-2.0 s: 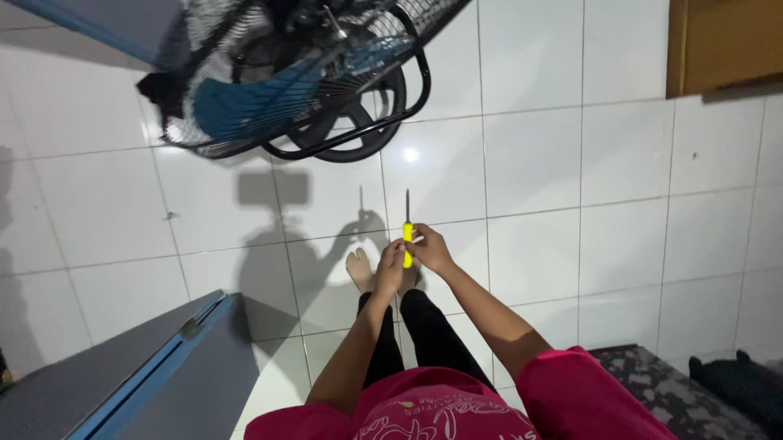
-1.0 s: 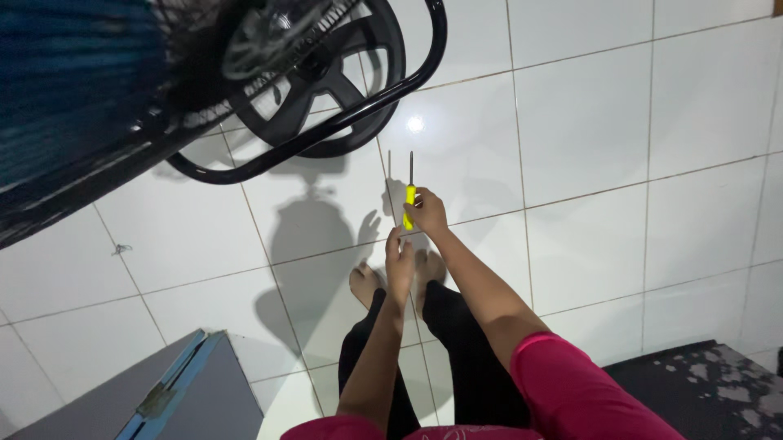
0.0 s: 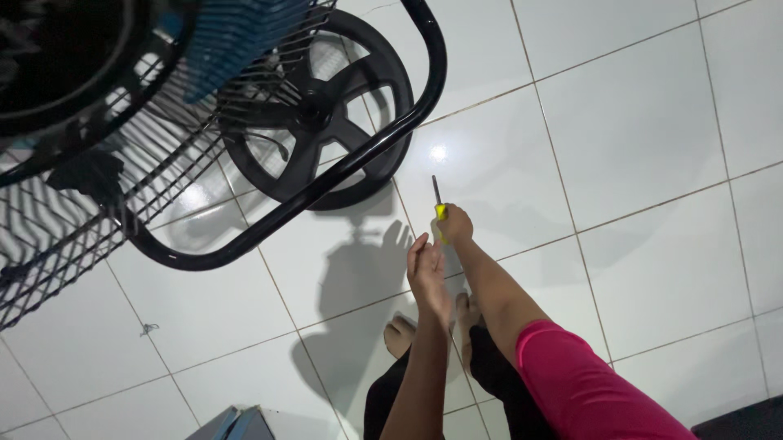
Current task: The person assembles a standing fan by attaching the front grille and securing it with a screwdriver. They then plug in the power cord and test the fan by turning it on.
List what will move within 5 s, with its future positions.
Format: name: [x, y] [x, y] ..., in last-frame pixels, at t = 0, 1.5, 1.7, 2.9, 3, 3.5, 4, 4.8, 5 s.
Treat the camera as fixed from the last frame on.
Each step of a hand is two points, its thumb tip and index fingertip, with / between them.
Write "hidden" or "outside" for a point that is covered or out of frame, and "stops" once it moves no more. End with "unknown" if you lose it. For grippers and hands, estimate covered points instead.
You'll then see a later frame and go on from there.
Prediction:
left hand: [428, 249]/[426, 236] [441, 314]/[424, 288] [429, 336]/[415, 315] outside outside outside outside unknown
right hand: [438, 219]/[443, 205] [449, 261]/[465, 231] [445, 282]/[468, 248] outside/[423, 397] outside/[413, 429] outside outside unknown

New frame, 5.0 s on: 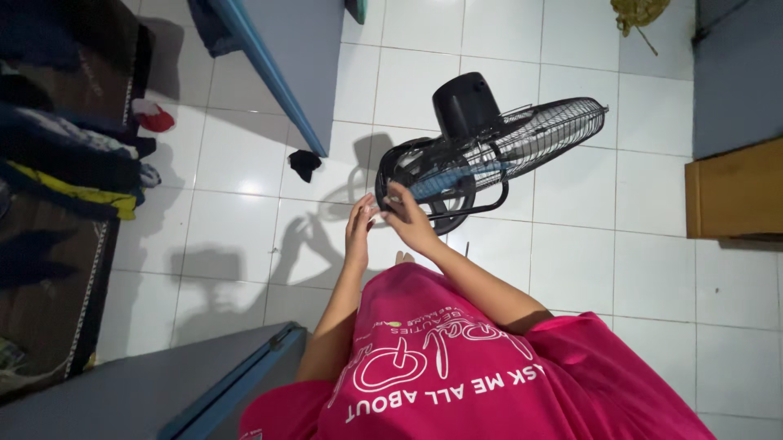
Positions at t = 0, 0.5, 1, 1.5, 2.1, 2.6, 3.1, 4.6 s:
left hand: [364, 208]/[368, 195] [365, 179]/[371, 170] [344, 134]/[355, 132] [342, 117]/[355, 122] [356, 139]/[365, 145] [361, 143]/[373, 155] [358, 141]/[370, 157] [367, 155]/[372, 158]
right hand: [385, 215]/[391, 185] [375, 201]/[394, 160] [355, 155]/[392, 131] [353, 159]/[384, 154] [380, 148]/[399, 151] [390, 161]/[403, 163] [394, 159]/[408, 156] [416, 124]/[422, 125]

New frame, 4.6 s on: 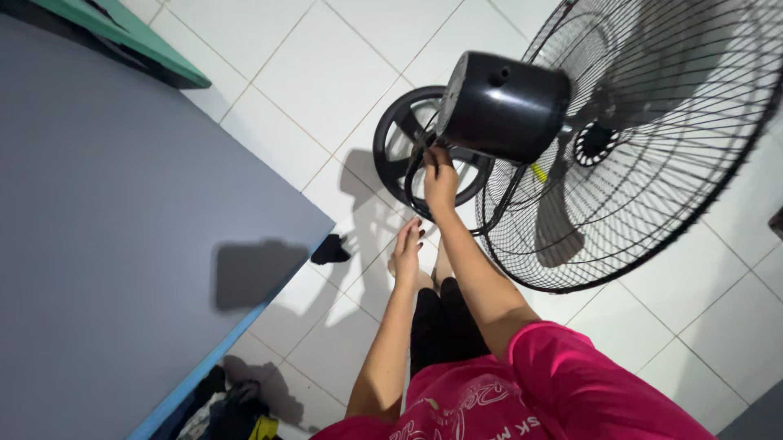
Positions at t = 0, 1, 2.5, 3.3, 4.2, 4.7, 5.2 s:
grey power cord with plug: [429, 145] [410, 162] [427, 325] outside outside outside outside
left hand: [413, 229]/[415, 221] [430, 229]/[433, 216] [400, 386]/[433, 345] outside outside outside outside
right hand: [428, 156]/[432, 149] [418, 169]/[413, 157] [449, 406]/[438, 396] outside outside outside outside

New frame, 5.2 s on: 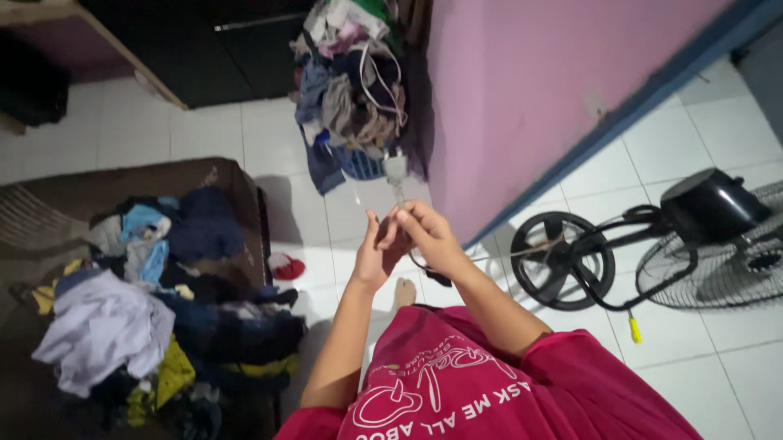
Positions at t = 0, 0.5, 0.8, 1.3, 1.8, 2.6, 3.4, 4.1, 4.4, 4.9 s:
grey power cord with plug: [400, 202] [438, 88] [464, 58] outside outside outside outside outside outside outside
left hand: [366, 209]/[408, 207] [425, 183]/[435, 188] [431, 169]/[438, 182] [421, 107]/[420, 130] [431, 28]/[426, 53] outside/[433, 1] outside outside outside outside
right hand: [403, 215]/[393, 220] [433, 77]/[424, 69] [463, 19]/[454, 4] outside outside outside outside outside outside outside

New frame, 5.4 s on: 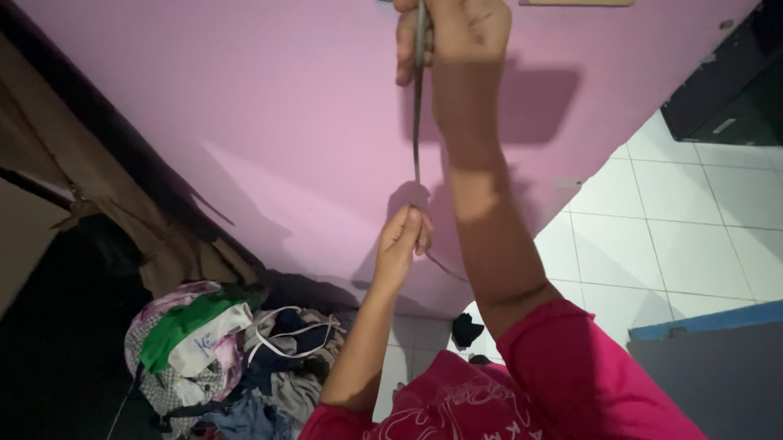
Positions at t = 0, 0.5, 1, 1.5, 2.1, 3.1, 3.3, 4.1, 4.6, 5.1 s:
grey power cord with plug: [417, 122] [424, 159] [429, 173] [445, 199] [479, 235] [446, 282] stops
left hand: [412, 211]/[428, 229] [448, 231]/[454, 234] [475, 241]/[454, 218] [493, 251]/[471, 232] [575, 272]/[544, 247] [669, 243]/[655, 214] [676, 219]/[662, 191] [695, 141]/[687, 117] [700, 122]/[690, 100] [720, 98]/[707, 80]
right hand: outside/[405, 11] [431, 85]/[409, 85] [450, 199]/[457, 171] [493, 236]/[490, 215] [565, 254]/[561, 240] [674, 224]/[677, 211] [680, 202]/[683, 189] [703, 129]/[708, 117] [712, 109]/[713, 99] [734, 83]/[732, 75]

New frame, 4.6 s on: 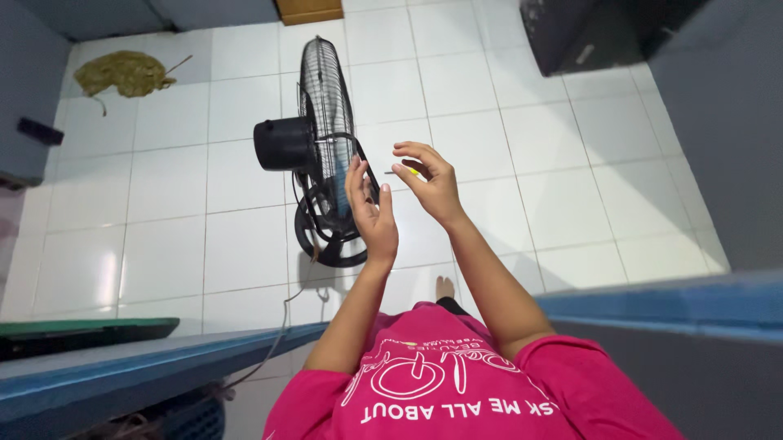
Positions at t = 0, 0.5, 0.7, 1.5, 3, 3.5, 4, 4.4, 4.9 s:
left hand: [385, 187]/[365, 162] [423, 136]/[401, 115] [427, 129]/[403, 111] [395, 50]/[371, 34] [364, 50]/[344, 52] [408, 68]/[393, 68] [458, 75]/[445, 77] [478, 76]/[466, 78] [414, 69]/[401, 74]
right hand: [396, 168]/[395, 153] [437, 112]/[434, 99] [442, 103]/[439, 90] [407, 35]/[402, 24] [343, 7]/outside [374, 2]/outside outside outside outside

